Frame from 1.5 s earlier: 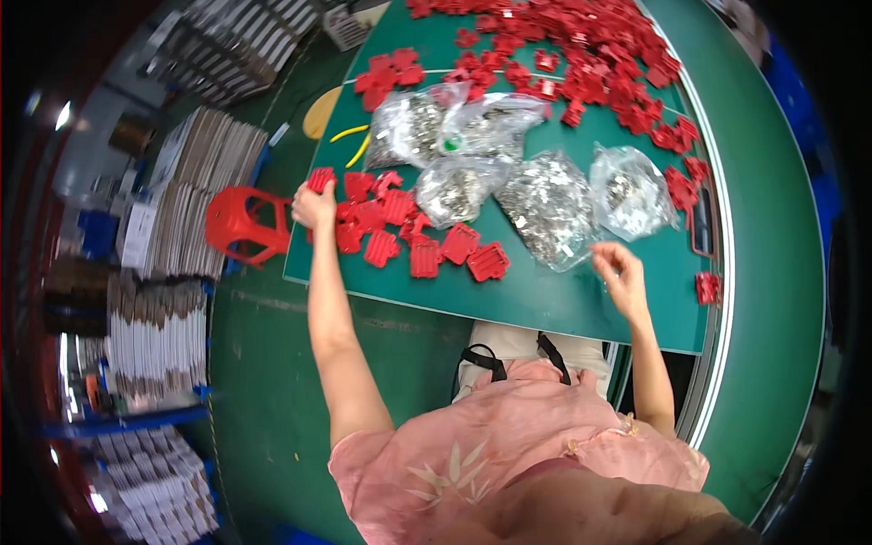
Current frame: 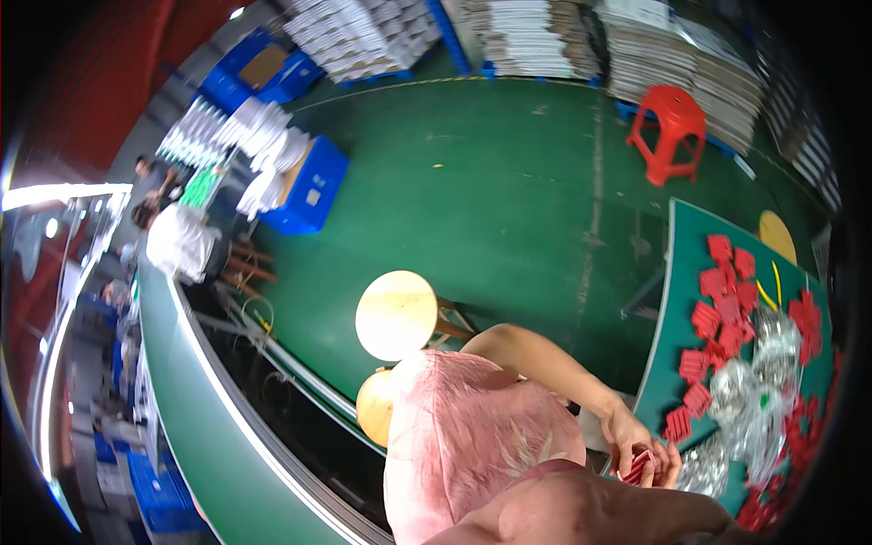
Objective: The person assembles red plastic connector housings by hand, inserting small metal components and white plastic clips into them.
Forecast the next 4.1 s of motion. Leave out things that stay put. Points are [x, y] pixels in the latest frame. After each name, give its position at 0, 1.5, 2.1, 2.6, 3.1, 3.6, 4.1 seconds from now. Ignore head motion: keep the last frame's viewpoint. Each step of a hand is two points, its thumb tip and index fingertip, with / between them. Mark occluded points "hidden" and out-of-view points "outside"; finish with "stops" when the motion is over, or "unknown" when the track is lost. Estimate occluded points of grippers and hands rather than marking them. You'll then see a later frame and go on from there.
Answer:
red plastic housing: [639, 466] hidden hidden [636, 475] [625, 461] [613, 481] [622, 489]
left hand: [621, 479]/[652, 478] [612, 495]/[644, 480] [614, 494]/[646, 478] [614, 490]/[645, 476] [608, 461]/[643, 454] [598, 478]/[632, 476] [606, 487]/[639, 484]
right hand: [647, 461]/[666, 442] [633, 469]/[646, 457] [630, 479]/[641, 469] [619, 501]/[630, 494] [607, 535]/[620, 539] [607, 523]/[612, 527] [613, 530]/[617, 532]

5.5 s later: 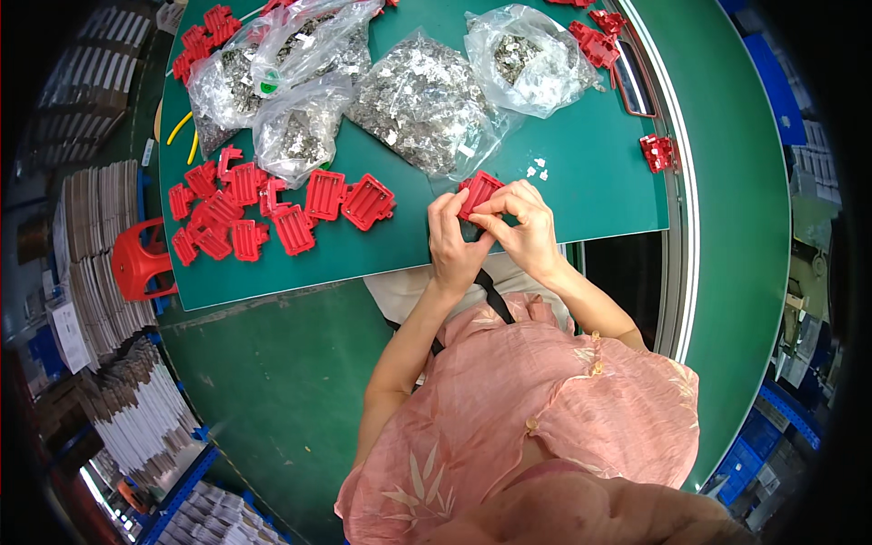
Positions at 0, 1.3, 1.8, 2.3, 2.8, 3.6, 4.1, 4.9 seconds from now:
red plastic housing: [480, 195] [484, 208] [482, 208] [480, 203] [483, 204] [494, 217] [491, 212] [485, 209]
left hand: [493, 219]/[464, 189] [494, 225]/[468, 197] [491, 222]/[467, 195] [492, 219]/[465, 192] [491, 221]/[470, 194] [500, 234]/[481, 201] [496, 231]/[476, 198] [492, 226]/[471, 197]
right hand: [478, 219]/[483, 211] [474, 156]/[481, 153] [525, 200]/[527, 196] [504, 194]/[502, 168] [491, 189]/[486, 172] [469, 163]/[467, 156] [487, 154]/[495, 151] [518, 191]/[515, 184]

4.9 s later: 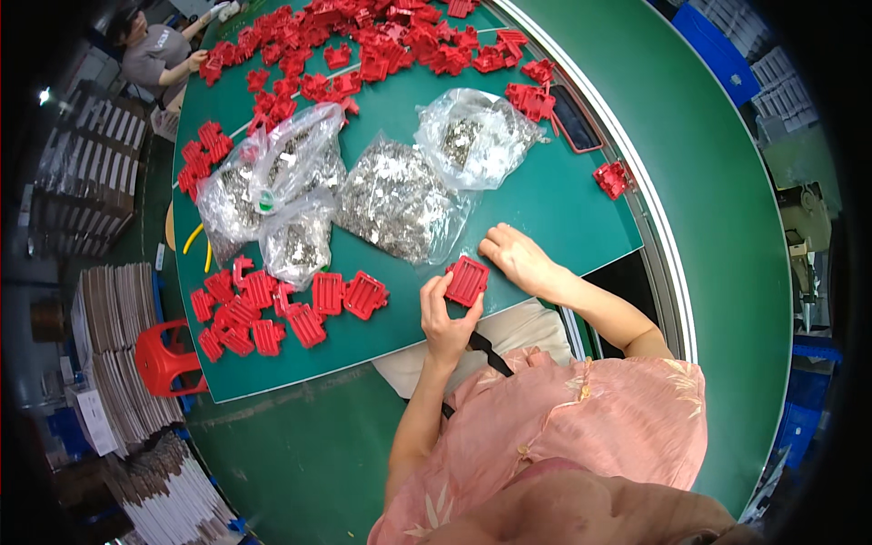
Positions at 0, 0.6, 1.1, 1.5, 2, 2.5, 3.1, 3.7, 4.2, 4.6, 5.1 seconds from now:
red plastic housing: [466, 281] [465, 279] [464, 278] [464, 277] [464, 278] [465, 278] [452, 300] [235, 369] stops
red plastic housing: hidden hidden hidden hidden hidden hidden hidden [449, 58] [433, 99] [449, 250] [444, 278]
small metal contact: hidden hidden [489, 250] [480, 262] [479, 265] hidden hidden hidden hidden hidden hidden
right hand: [493, 258]/[489, 252] [496, 245]/[489, 244] [495, 246]/[486, 246] [486, 268]/[483, 257] [485, 271]/[480, 253] [485, 269]/[482, 249] [468, 289]/[466, 279] [451, 65]/[462, 41] [463, 96]/[457, 91] [480, 245]/[473, 241] [481, 274]/[466, 250]

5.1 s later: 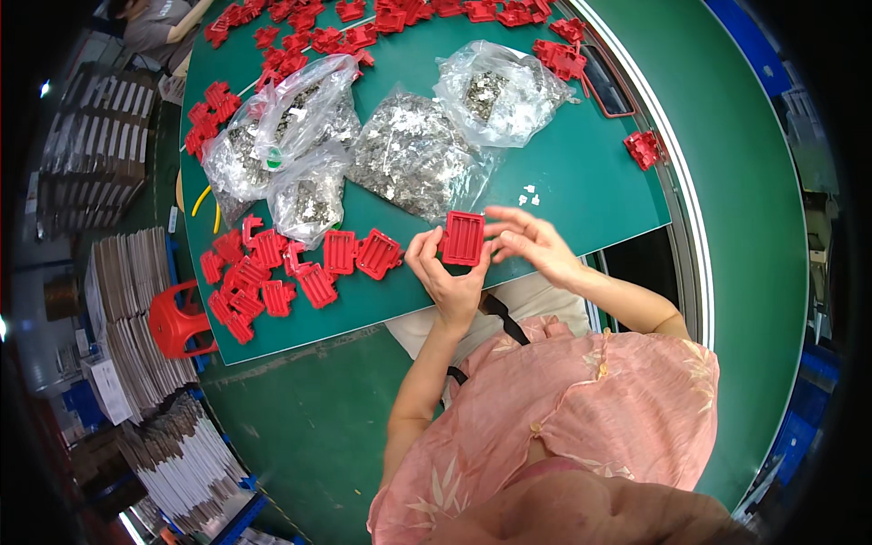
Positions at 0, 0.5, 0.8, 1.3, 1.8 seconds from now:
red plastic housing: [463, 238] [489, 261] [467, 247] [474, 242] [476, 242]
small metal contact: hidden [535, 201] [534, 201] [530, 267] hidden
left hand: [488, 247]/[444, 225] [493, 276]/[463, 235] [494, 264]/[449, 233] [492, 254]/[456, 234] [497, 251]/[461, 241]
right hand: [502, 237]/[487, 209] [498, 248]/[485, 234] [541, 216]/[541, 195] [533, 281]/[534, 267] [478, 261]/[483, 255]

